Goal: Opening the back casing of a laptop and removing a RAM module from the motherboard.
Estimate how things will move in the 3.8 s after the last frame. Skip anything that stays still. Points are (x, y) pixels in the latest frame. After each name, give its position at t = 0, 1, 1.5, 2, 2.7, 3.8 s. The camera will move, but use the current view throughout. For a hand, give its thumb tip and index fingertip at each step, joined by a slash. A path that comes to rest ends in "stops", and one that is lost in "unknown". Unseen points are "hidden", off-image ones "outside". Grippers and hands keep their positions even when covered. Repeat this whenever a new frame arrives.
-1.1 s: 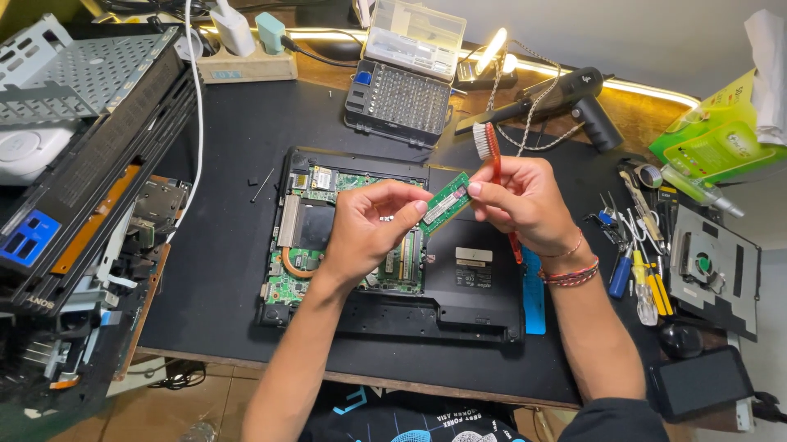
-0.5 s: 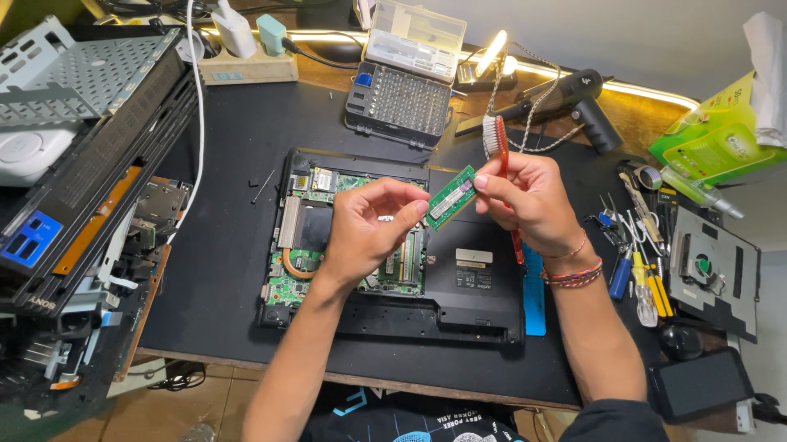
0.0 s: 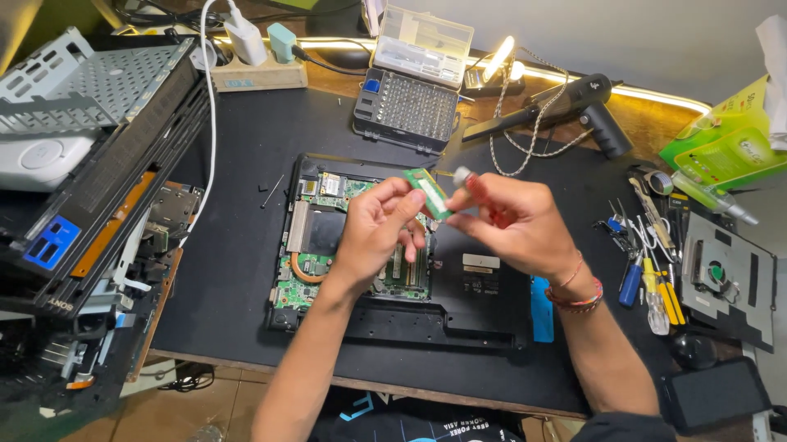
green RAM module: (429, 194) (431, 210) (434, 208) (433, 208) (443, 207) (437, 188)
red toothbrush: (484, 200) (485, 180) (491, 189) (478, 203) (509, 186) (481, 211)
left hand: (422, 195)/(427, 197) (426, 204)/(438, 192) (421, 206)/(439, 190) (434, 219)/(444, 192) (430, 214)/(437, 182) (420, 205)/(410, 205)
right hand: (454, 213)/(450, 203) (465, 180)/(470, 218) (457, 196)/(449, 189) (439, 220)/(443, 211) (472, 210)/(467, 195) (460, 206)/(475, 233)

